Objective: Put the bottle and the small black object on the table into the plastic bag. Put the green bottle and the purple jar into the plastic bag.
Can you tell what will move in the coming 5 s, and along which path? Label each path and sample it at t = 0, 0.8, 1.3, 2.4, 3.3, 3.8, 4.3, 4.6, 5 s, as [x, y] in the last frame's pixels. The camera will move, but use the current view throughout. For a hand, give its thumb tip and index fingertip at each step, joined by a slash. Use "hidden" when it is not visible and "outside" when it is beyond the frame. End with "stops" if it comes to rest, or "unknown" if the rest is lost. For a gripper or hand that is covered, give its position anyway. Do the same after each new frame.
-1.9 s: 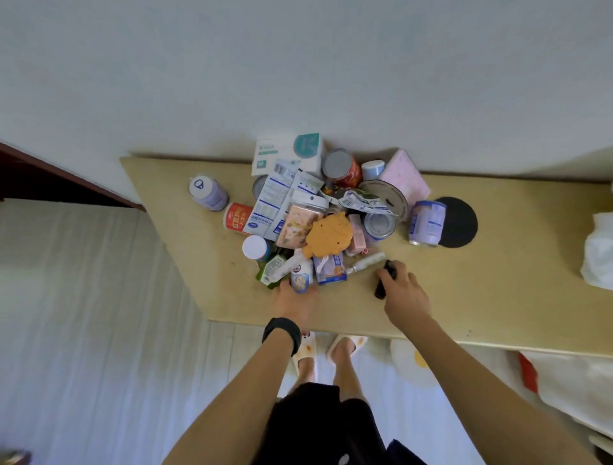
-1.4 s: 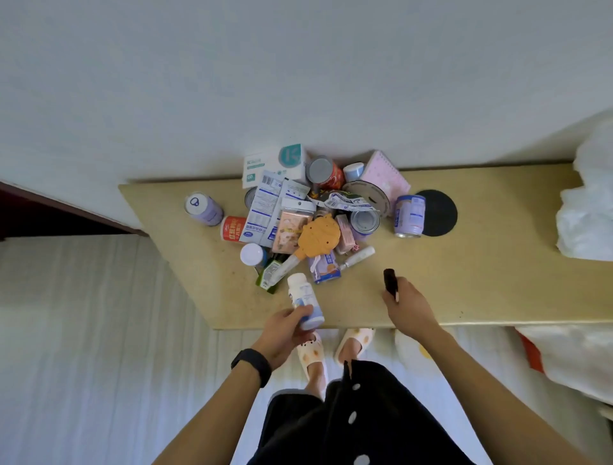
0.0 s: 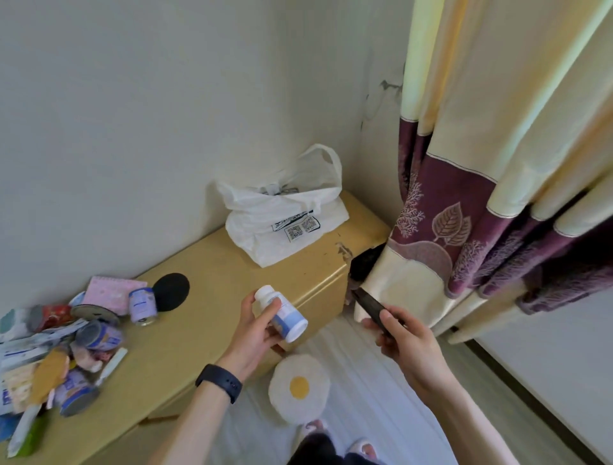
white bottle with blue label: [282, 314] [263, 161] [274, 192] hidden hidden hidden hidden hidden hidden
small black tube: [373, 310] [326, 162] [296, 194] hidden hidden hidden hidden hidden hidden
green pump bottle: [29, 436] [29, 436] [29, 436] [29, 436] [29, 436] [27, 435] [30, 443] [23, 455] [22, 458]
purple drink can: [75, 393] [75, 393] [75, 393] [75, 393] [75, 393] [68, 396] [56, 408] [63, 400] [96, 372]
left hand: [280, 301]/[269, 290] [274, 163]/[255, 156] [281, 195]/[268, 188] [211, 236]/[203, 235] [28, 450]/[22, 450] [22, 445]/[12, 444] [25, 446]/[8, 459] [8, 449]/outside [3, 460]/[32, 457]
right hand: [383, 313]/[371, 306] [330, 160]/[327, 160] [297, 188]/[296, 192] [245, 190]/[231, 184] [87, 394]/[91, 377] [44, 416]/[82, 377] [29, 415]/[50, 413] [39, 406]/[59, 410] [69, 376]/[84, 380]

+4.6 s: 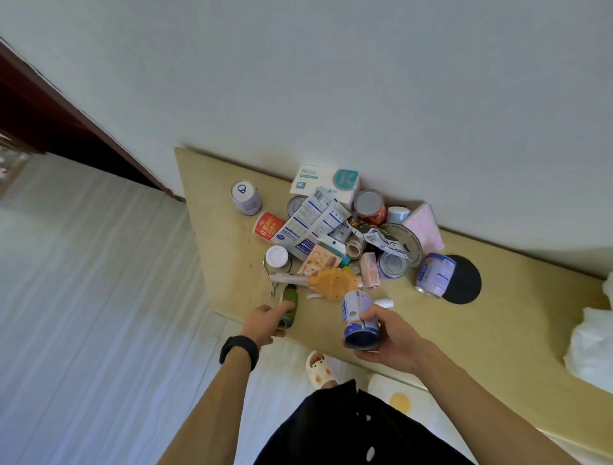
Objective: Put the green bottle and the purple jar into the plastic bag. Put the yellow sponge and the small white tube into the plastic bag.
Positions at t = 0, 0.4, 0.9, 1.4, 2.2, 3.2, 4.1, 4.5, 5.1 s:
green pump bottle: [288, 307] [298, 321] [446, 357] outside outside outside stops
purple drink can: [360, 320] [417, 346] [568, 410] outside outside outside hidden hidden hidden
white plastic bag: [591, 343] [591, 343] [591, 343] [591, 343] [591, 343] outside outside stops
left hand: [294, 302]/[284, 316] [302, 324]/[306, 331] [485, 362]/[471, 358] outside outside outside outside/[602, 373] [379, 455]/[370, 414] [325, 365]/[320, 333]
right hand: [357, 320]/[350, 323] [416, 343]/[396, 334] [586, 398]/[526, 375] outside outside outside outside outside [391, 361]/[388, 335]

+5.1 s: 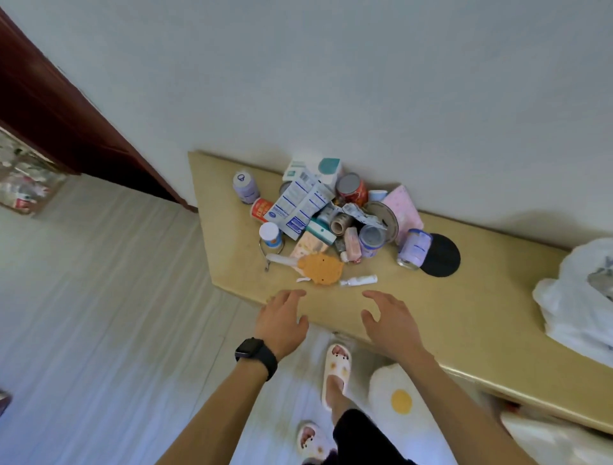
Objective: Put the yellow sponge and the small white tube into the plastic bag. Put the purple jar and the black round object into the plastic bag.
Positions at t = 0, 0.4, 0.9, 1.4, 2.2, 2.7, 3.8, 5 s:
yellow sponge with handle: [321, 268] [328, 271] [328, 275] [338, 266] [404, 285] [547, 302] outside hidden
small white tube: [359, 281] [359, 283] [379, 289] [429, 343] outside outside hidden outside
left hand: [305, 314]/[302, 289] [316, 275]/[325, 246] [319, 275]/[324, 249] [333, 271]/[339, 254] [425, 315]/[417, 278] [612, 320]/[587, 305] outside [593, 298]/[574, 273]
right hand: [366, 312]/[365, 293] [356, 299]/[353, 297] [375, 289]/[381, 287] [430, 334]/[430, 336] outside outside outside outside

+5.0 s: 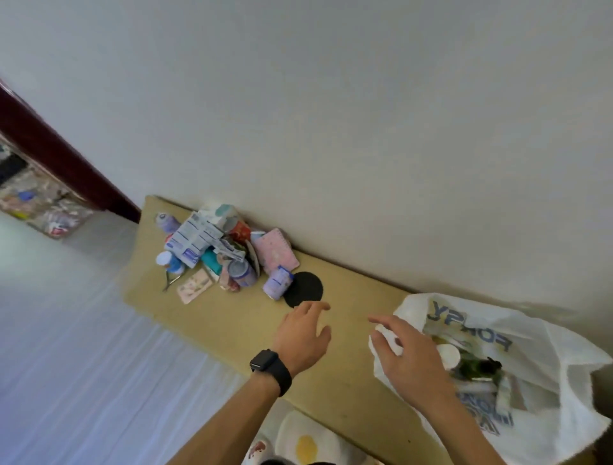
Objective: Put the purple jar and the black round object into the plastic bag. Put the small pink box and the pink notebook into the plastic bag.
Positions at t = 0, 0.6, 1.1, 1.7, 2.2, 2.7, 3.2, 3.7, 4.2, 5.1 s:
purple drink can: [278, 284] [281, 279] [279, 305] [331, 313] [475, 355] [465, 350] [451, 334] [430, 332] stops
black round coaster: [305, 290] [305, 290] [302, 295] [433, 376] [499, 405] [500, 397] stops
pink spiral notebook: [276, 251] [276, 251] [276, 251] [276, 251] [276, 251] [276, 251] [276, 251] [276, 251] [276, 251] [281, 282]
white plastic bag: [493, 374] [493, 374] [493, 374] [493, 374] [493, 374] [493, 374] [460, 377] [464, 372] stops
left hand: [330, 324]/[329, 303] [278, 296]/[279, 266] [265, 312]/[278, 292] [340, 317]/[336, 289] [469, 372]/[493, 342] [473, 356]/[491, 349] [457, 339]/[458, 337] [430, 325]/[445, 329] [240, 294]/[249, 288] [224, 276]/[222, 257]
right hand: [373, 331]/[366, 317] [295, 309]/[317, 294] [295, 293]/[317, 289] [442, 378]/[443, 375] [506, 420]/[516, 420] [525, 451]/[568, 458] [541, 431]/[593, 416] [463, 387]/[477, 360] [285, 302]/[288, 283] [269, 297]/[296, 282]

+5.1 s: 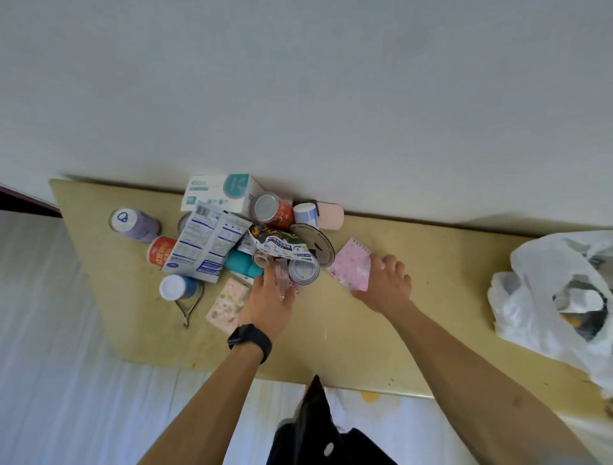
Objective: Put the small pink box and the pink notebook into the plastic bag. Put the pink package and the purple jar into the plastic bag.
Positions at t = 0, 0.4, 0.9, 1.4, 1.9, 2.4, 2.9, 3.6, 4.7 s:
small pink box: [282, 278] [272, 290] [332, 304] [577, 309] outside [602, 289] [597, 327] [577, 323] [577, 323]
pink spiral notebook: [352, 265] [367, 296] [436, 339] outside outside outside outside stops
flat pink package: [229, 305] [229, 305] [229, 305] [229, 305] [229, 305] [229, 305] [229, 305] [229, 305] [240, 297]
white plastic bag: [557, 302] [557, 302] [557, 302] [557, 302] [557, 302] [557, 302] [541, 295] stops
left hand: [293, 288]/[272, 259] [273, 308]/[262, 287] [333, 322]/[323, 298] [598, 330]/[589, 307] outside outside outside [610, 352]/[596, 327] [237, 319]/[227, 299]
right hand: [350, 290]/[374, 260] [352, 316]/[393, 292] [453, 344]/[454, 347] outside outside outside outside outside [292, 282]/[314, 261]

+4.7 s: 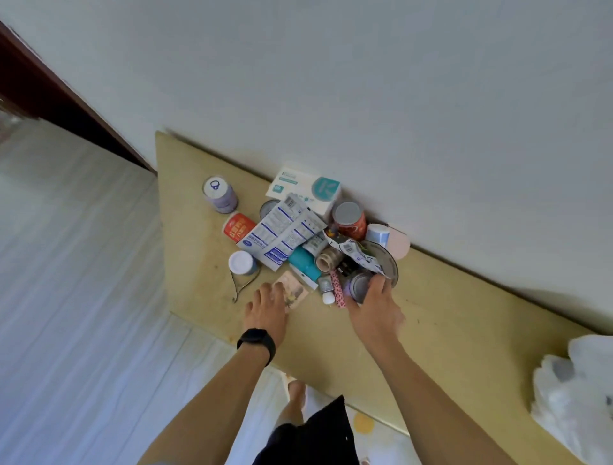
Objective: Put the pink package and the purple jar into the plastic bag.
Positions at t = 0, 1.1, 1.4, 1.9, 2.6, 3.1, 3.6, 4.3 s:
flat pink package: [289, 290] [270, 290] [272, 282] [317, 335] outside outside outside outside
purple drink can: [361, 287] [355, 347] [354, 347] [422, 387] outside outside outside outside
blue bottle with white cap: [243, 264] [244, 263] [243, 263] [328, 342] [523, 438] outside stops
white plastic bag: [578, 398] [578, 398] [578, 398] [578, 398] [578, 398] [578, 398] [578, 398] [607, 417]
left hand: [283, 310]/[278, 288] [253, 287]/[254, 279] [258, 281]/[258, 275] [308, 345]/[312, 339] outside outside outside outside
right hand: [349, 295]/[375, 282] [349, 361]/[365, 334] [348, 359]/[366, 330] [416, 396]/[437, 384] outside outside outside outside

